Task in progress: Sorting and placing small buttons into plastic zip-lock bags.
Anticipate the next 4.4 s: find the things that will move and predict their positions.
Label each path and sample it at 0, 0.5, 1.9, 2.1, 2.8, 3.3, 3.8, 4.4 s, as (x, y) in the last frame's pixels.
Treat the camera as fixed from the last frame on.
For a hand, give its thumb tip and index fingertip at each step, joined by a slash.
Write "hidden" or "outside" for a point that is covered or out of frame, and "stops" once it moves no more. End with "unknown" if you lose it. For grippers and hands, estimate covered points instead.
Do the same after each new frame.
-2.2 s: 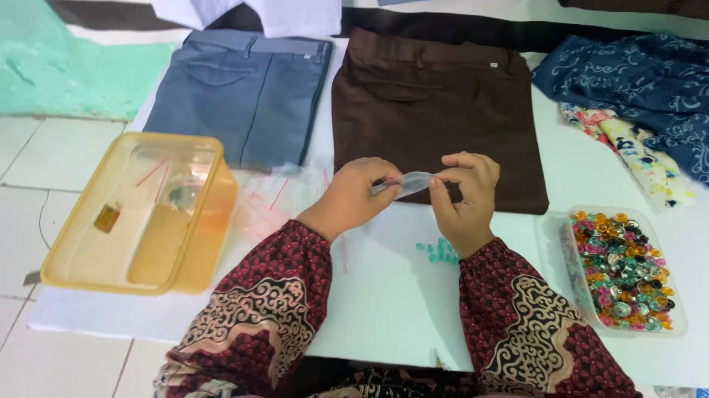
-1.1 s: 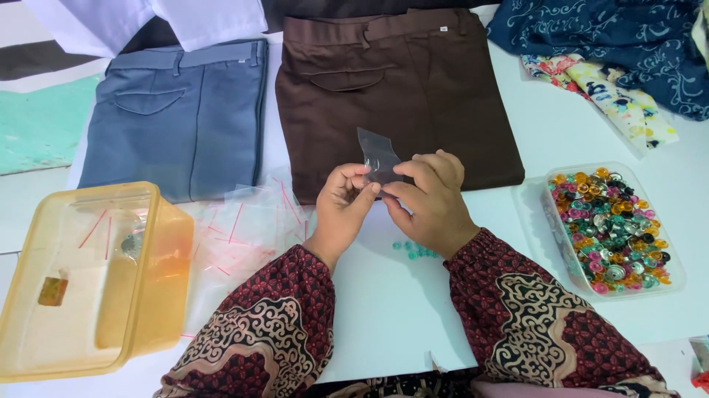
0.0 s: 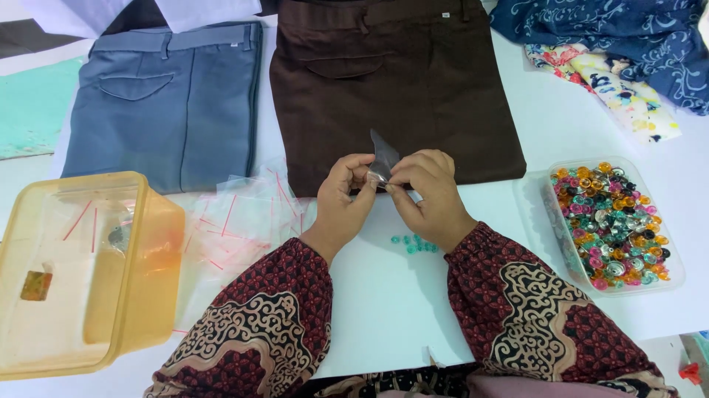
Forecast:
small clear zip-lock bag: (383, 158) (386, 156) (391, 195) (393, 199) (387, 192) (388, 191) (388, 207) (357, 175)
left hand: (370, 180)/(372, 158) (380, 191)/(391, 170) (394, 198)/(400, 170) (394, 199)/(399, 174) (395, 200)/(391, 165) (394, 202)/(390, 165) (404, 214)/(402, 173) (375, 184)/(349, 146)
right hand: (389, 181)/(391, 186) (399, 178)/(400, 180) (397, 182)/(401, 185) (399, 181)/(403, 181) (428, 237)/(415, 230) (425, 207)/(423, 205) (407, 205)/(402, 198) (401, 251)/(399, 240)

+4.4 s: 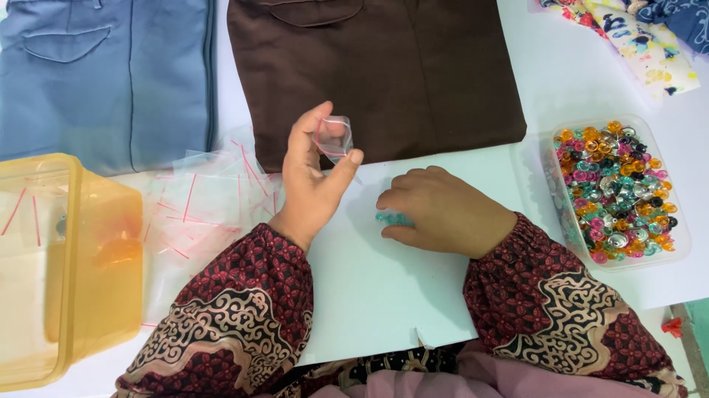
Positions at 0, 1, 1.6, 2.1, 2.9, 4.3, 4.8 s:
small clear zip-lock bag: (333, 142) (373, 184) (328, 141) (340, 147) (377, 187) (348, 151) (377, 187)
bunch of teal buttons: (393, 219) (384, 177) (406, 226) (394, 222) (388, 187) (395, 196) (387, 190)
left hand: (356, 152)/(323, 106) (398, 196)/(387, 142) (342, 143)/(322, 103) (360, 160)/(335, 110) (401, 203)/(394, 146) (370, 167)/(347, 113) (401, 206)/(395, 147)
right hand: (387, 226)/(385, 212) (399, 177)/(387, 169) (404, 239)/(397, 220) (399, 227)/(406, 228) (397, 185)/(388, 176) (399, 199)/(399, 197) (393, 192)/(389, 176)

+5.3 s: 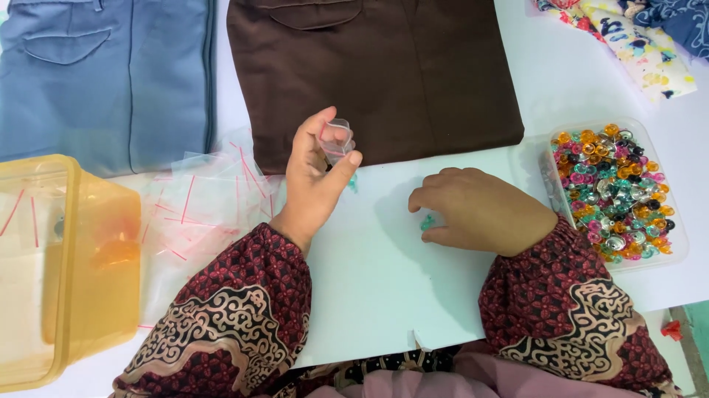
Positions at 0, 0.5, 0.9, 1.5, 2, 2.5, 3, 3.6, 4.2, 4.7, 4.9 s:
small clear zip-lock bag: (338, 145) (353, 157) (378, 188) (375, 185) (401, 176) (389, 149) (387, 155) (385, 151) (380, 143) stops
bunch of teal buttons: (351, 181) (348, 177) (368, 195) (364, 194) (406, 201) (392, 179) (387, 178) (388, 180) (388, 174) stops
left hand: (355, 153)/(332, 112) (376, 173)/(351, 120) (401, 207)/(392, 149) (393, 195)/(385, 145) (396, 194)/(393, 185) (377, 172)/(384, 163) (391, 190)/(386, 163) (385, 178)/(378, 170) (380, 169)/(376, 157) stops
right hand: (428, 231)/(423, 214) (420, 209)/(413, 209) (398, 195)/(397, 187) (391, 199)/(388, 174) (421, 164)/(423, 139) (398, 183)/(411, 122) (398, 179)/(403, 124) (392, 186)/(397, 134) (392, 192)/(394, 140) (400, 179)/(398, 143) (403, 176)/(398, 149)

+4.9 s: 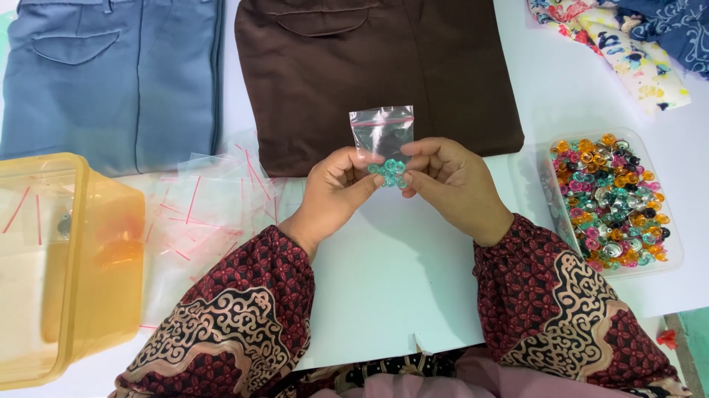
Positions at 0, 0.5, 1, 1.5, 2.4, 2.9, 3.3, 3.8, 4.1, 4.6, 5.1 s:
small clear zip-lock bag: (383, 145) (395, 152) (394, 167) (394, 177) (394, 180) stops
bunch of teal buttons: (389, 172) (395, 181) (391, 191) (394, 194) (393, 195) (395, 203) (394, 205) (392, 201) (390, 202) (388, 199) (385, 200)
left hand: (383, 178)/(382, 164) (388, 184)/(389, 172) (380, 176)/(384, 164) (373, 175)/(383, 167) (382, 173)/(386, 164) (383, 177)/(385, 163) (381, 180)/(385, 166) (378, 173)/(383, 161) stops
right hand: (407, 179)/(402, 153) (401, 174)/(399, 165) (406, 177)/(403, 169) (410, 175)/(407, 168) (406, 181)/(402, 174) (406, 179)/(404, 170) (409, 174)/(407, 167) (410, 175)/(406, 170) (413, 168)/(409, 164) (418, 163)/(410, 165) (418, 166)/(412, 170)

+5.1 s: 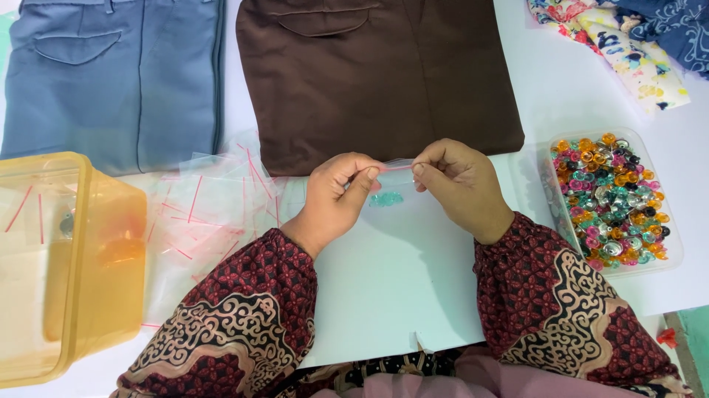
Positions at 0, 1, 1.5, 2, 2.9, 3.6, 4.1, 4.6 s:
small clear zip-lock bag: (391, 182) (385, 228) (390, 232) (384, 224) (378, 218) (375, 211) (377, 216) (372, 288)
bunch of teal buttons: (385, 199) (386, 206) (384, 208) (375, 202) (372, 194) (368, 187) (371, 195) (356, 263)
left hand: (376, 167)/(385, 168) (362, 251)/(365, 240) (376, 258)/(375, 233) (371, 252)/(368, 225) (361, 246)/(360, 226) (356, 249)/(357, 229) (355, 266)/(352, 250) (340, 383)/(327, 347)
right hand: (418, 165)/(412, 169) (418, 210)/(405, 211) (395, 224)/(393, 213) (396, 217)/(383, 220) (396, 219)/(392, 209) (389, 222)/(387, 222) (391, 241)/(386, 238) (375, 362)/(365, 319)

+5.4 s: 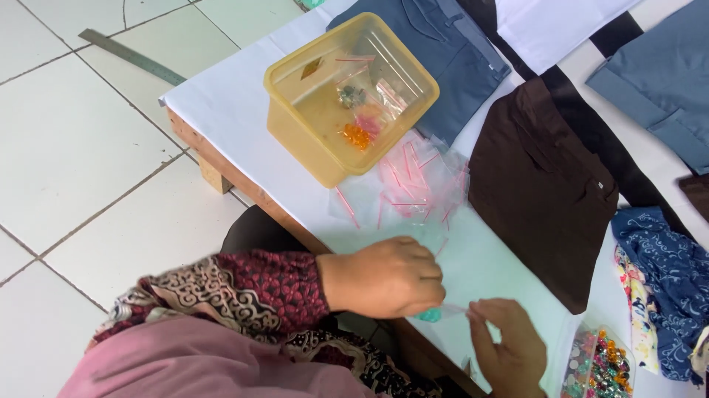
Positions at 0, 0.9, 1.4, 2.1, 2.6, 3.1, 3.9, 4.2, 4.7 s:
small clear zip-lock bag: (445, 311) (336, 80) (375, 109) hidden hidden hidden hidden hidden hidden
bunch of teal buttons: (429, 315) (323, 109) (360, 121) hidden hidden hidden hidden hidden hidden
small black button: hidden hidden hidden hidden hidden hidden (617, 349) (597, 344) (588, 357)
left hand: (440, 301)/(425, 295) (329, 38)/(317, 22) (366, 341)/(404, 310) (471, 370)/(490, 354) (560, 369)/(557, 366) (553, 370)/(553, 367) (603, 346)/(601, 344) (595, 345)/(595, 337) (583, 356)/(595, 360)
right hand: (475, 313)/(474, 307) (394, 87)/(397, 78) (430, 253)/(435, 247) (518, 360)/(520, 353) (663, 389)/(657, 380) (630, 379)/(626, 367) (622, 351)/(645, 340) (615, 354)/(645, 340) outside/(670, 391)

